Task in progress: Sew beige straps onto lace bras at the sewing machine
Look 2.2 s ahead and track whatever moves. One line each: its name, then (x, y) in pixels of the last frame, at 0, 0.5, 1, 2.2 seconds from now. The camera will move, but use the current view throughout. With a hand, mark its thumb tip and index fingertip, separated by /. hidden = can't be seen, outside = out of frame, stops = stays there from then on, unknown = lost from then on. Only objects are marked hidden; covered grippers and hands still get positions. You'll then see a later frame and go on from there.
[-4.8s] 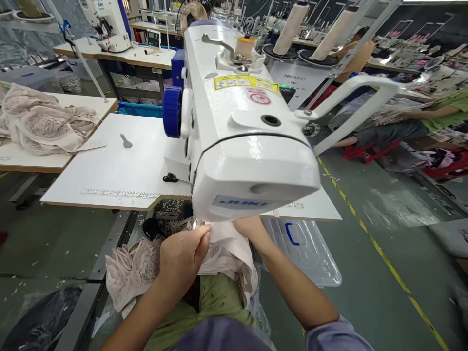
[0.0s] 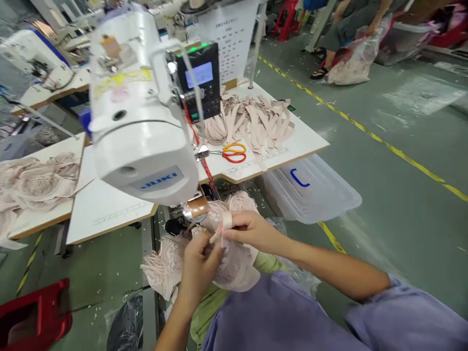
beige lace bra: (233, 261) (243, 244) (245, 251) (214, 236)
beige bra strap: (222, 225) (222, 220) (218, 211) (200, 207)
left hand: (225, 243)/(223, 250) (178, 224)/(178, 224) unknown
right hand: (222, 234)/(217, 235) (229, 234)/(220, 235) (222, 208)/(218, 215) (196, 185)/(198, 186)

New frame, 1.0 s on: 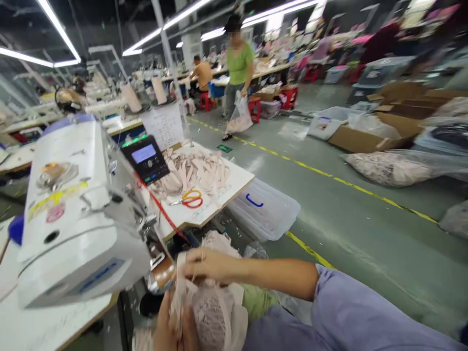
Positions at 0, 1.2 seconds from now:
beige lace bra: (212, 314) (184, 308)
beige bra strap: (180, 276) (166, 275)
right hand: (181, 272)/(182, 280) (159, 251)/(161, 251)

